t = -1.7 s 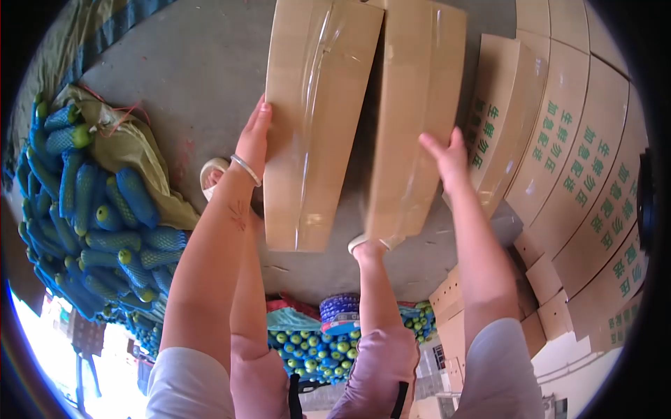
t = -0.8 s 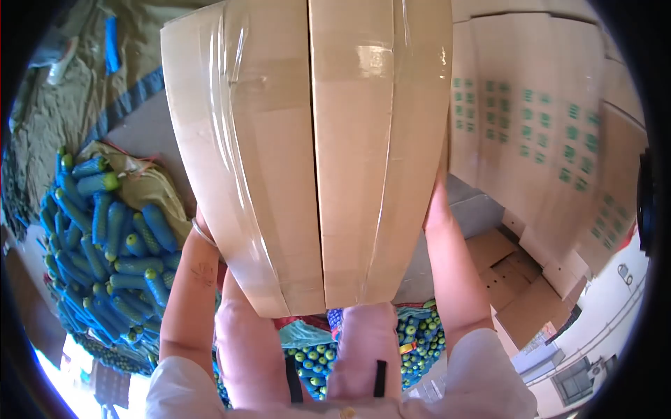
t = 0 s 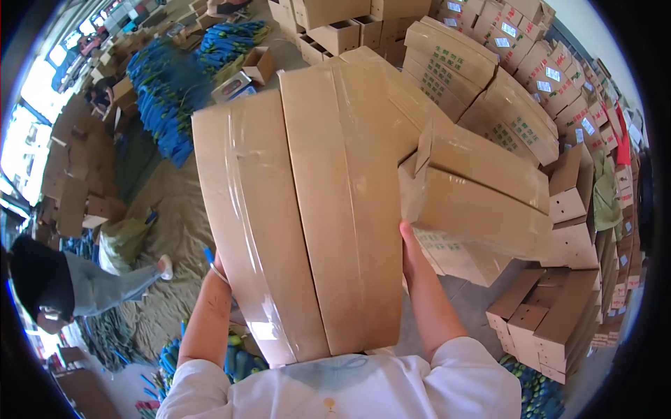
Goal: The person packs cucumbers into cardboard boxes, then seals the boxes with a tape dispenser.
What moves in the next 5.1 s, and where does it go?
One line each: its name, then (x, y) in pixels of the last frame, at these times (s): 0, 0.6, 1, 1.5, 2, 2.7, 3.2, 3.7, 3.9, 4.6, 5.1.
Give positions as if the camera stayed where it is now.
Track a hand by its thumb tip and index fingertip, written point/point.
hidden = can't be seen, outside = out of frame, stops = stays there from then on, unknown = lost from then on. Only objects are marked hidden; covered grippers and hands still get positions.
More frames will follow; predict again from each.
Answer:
long taped cardboard box: (254, 220) (325, 59) (384, 67) (386, 70) (385, 57) stops
long taped cardboard box: (346, 204) (383, 86) (384, 102) (382, 102) (375, 96) stops
long taped cardboard box: (442, 221) (442, 221) (442, 221) (442, 221) (442, 221) (442, 221) (442, 221) (384, 246) (383, 244) (365, 274) (415, 383)
left hand: (238, 226)/(256, 224) (323, 41)/(332, 53) (394, 50)/(388, 60) (394, 47)/(388, 56) (319, 50)/(319, 55) (338, 207)/(355, 205) (384, 270)/(394, 262) (400, 257)/(412, 245) (397, 259)/(410, 247) (404, 271)/(399, 267) (463, 356)/(447, 359)
right hand: (403, 222)/(380, 210) (403, 96)/(383, 95) (381, 103)/(372, 105) (377, 102)/(377, 120) (325, 192)/(320, 196) (314, 276)/(318, 279) (363, 295)/(361, 293) (384, 281)/(379, 279) (393, 280)/(386, 278) (381, 304)/(378, 296) (416, 407)/(414, 409)

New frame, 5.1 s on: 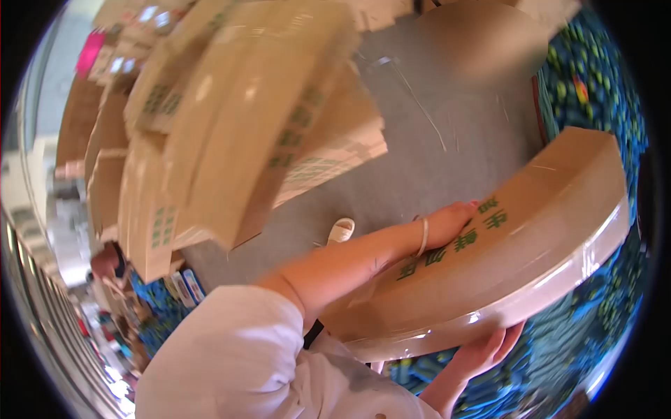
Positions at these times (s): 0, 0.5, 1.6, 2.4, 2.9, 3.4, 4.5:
long taped cardboard box: (498, 257) (185, 205) (158, 176) (150, 171) stops
left hand: (476, 206)/(475, 221) (113, 123)/(164, 122) (123, 162)/(129, 157) (302, 417)/outside (344, 395)/(370, 388) (320, 295)/(324, 270) (426, 242)/(410, 233)
right hand: (503, 325)/(516, 307) (177, 332)/(213, 257) (142, 211)/(167, 197) (322, 416)/(292, 383) (308, 418)/(328, 409) (402, 386)/(410, 381) (584, 227)/(578, 233)

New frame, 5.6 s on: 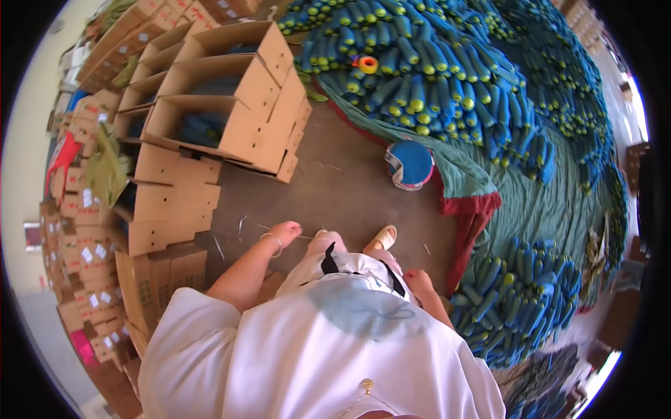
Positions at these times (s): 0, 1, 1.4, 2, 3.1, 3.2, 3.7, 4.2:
orange and blue tape dispenser: (366, 64) (366, 64) (366, 64) (364, 62) (341, 87) (304, 91) (268, 106) (268, 75)
left hand: (296, 229)/(294, 227) (299, 122)/(295, 120) (261, 92)/(246, 72) (259, 101)/(238, 91) (274, 87)/(256, 81) (290, 85)/(265, 86) (250, 114)/(233, 114) (245, 123)/(238, 123)
right hand: (403, 279)/(402, 278) (420, 186)/(421, 188) (387, 99)/(390, 98) (371, 56)/(370, 55) (339, 75)/(336, 69) (312, 85)/(304, 75) (263, 109)/(254, 103) (263, 71)/(253, 72)

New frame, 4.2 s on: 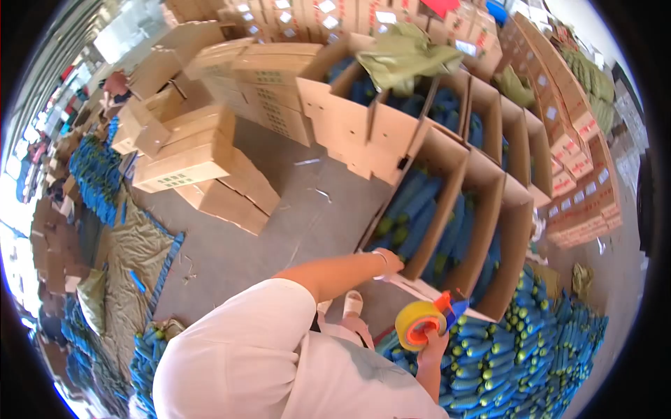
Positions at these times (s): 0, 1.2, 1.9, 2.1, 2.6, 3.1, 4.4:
orange and blue tape dispenser: (428, 322) (394, 204) (302, 290) (301, 288) (293, 285) (297, 288) (268, 286)
cardboard box of netted cucumbers: (414, 207) (338, 250) (267, 313) stops
left hand: (388, 281)/(396, 267) (283, 315)/(286, 311) (230, 343)/(231, 343) (241, 335)/(243, 335) (258, 340)/(255, 335) (259, 338)/(255, 339) (281, 324)/(273, 312)
right hand: (425, 329)/(435, 312) (402, 200)/(409, 193) (307, 291)/(310, 284) (304, 287)/(305, 281) (292, 292)/(290, 285) (293, 292)/(292, 290) (270, 290)/(271, 286)

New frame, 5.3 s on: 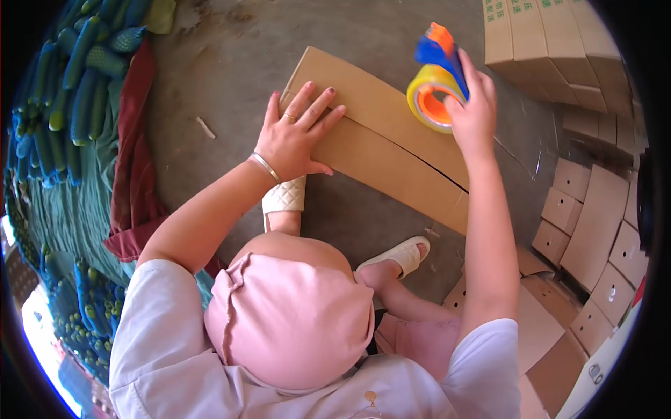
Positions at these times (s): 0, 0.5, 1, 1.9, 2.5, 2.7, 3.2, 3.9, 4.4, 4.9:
orange and blue tape dispenser: (438, 84) (405, 71) (356, 118) (406, 139) (410, 118) (414, 118) (388, 172) (457, 94) (365, 112) (370, 128)
cardboard box of netted cucumbers: (383, 138) (371, 130) (315, 118) (315, 118) (335, 123) (349, 124) (299, 151) (361, 142) (355, 129) (322, 126)
left hand: (323, 172)/(340, 105) (324, 166)/(339, 99) (295, 95)/(322, 107) (360, 147)/(363, 99) (327, 133)/(331, 94) (325, 132)/(333, 99) (349, 193)/(348, 131) (330, 139)/(345, 78) (316, 161)/(336, 98) (314, 120)/(322, 102)
right hand: (456, 99)/(465, 57) (415, 96)/(423, 46) (358, 162)/(357, 117) (389, 169)/(401, 138) (396, 143)/(430, 108) (415, 142)/(422, 114) (374, 219)/(439, 148) (445, 119)/(490, 85) (363, 148)/(401, 89) (363, 175)/(396, 108)

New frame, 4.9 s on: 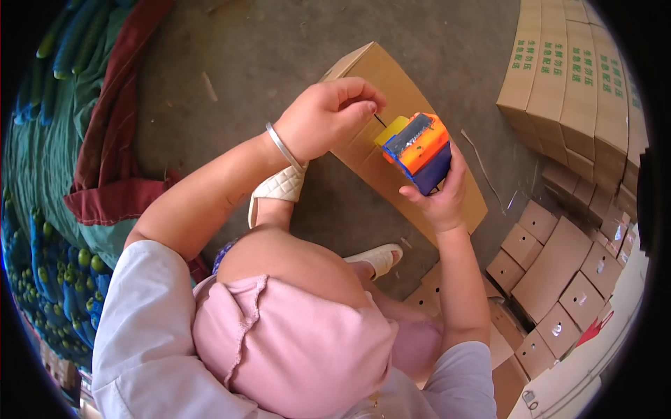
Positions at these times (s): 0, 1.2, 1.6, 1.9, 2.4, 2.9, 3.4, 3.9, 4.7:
orange and blue tape dispenser: (416, 150) (424, 156) (425, 156) (424, 153) (419, 157) (426, 158) (407, 144) (420, 158) (406, 139)
left hand: (377, 128)/(385, 111) (401, 150)/(414, 130) (411, 140)/(418, 139) (404, 137)/(416, 132) (412, 117)/(404, 118) (356, 64)/(359, 100) (386, 105)/(387, 118) (287, 28)/(293, 43) (299, 91)/(294, 98)
right hand: (397, 193)/(446, 140) (391, 190)/(446, 148) (392, 187)/(451, 153) (388, 187)/(446, 152) (390, 186)/(448, 152) (416, 196)/(457, 157) (396, 185)/(437, 140) (420, 193)/(440, 150) (406, 175)/(421, 130)

